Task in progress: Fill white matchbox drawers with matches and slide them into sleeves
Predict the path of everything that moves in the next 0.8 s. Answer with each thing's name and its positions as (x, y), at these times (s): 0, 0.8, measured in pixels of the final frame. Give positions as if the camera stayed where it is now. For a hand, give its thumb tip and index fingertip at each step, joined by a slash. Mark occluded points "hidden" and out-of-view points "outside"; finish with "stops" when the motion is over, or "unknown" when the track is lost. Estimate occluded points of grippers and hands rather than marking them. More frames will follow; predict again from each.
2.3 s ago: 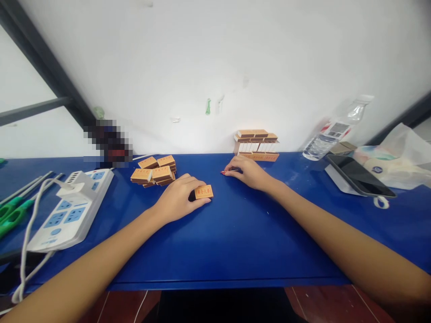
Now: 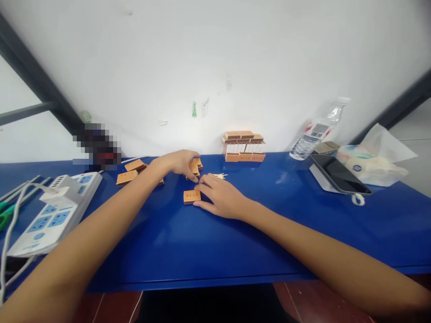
left hand: (196, 182)/(201, 158) (168, 187)/(176, 163)

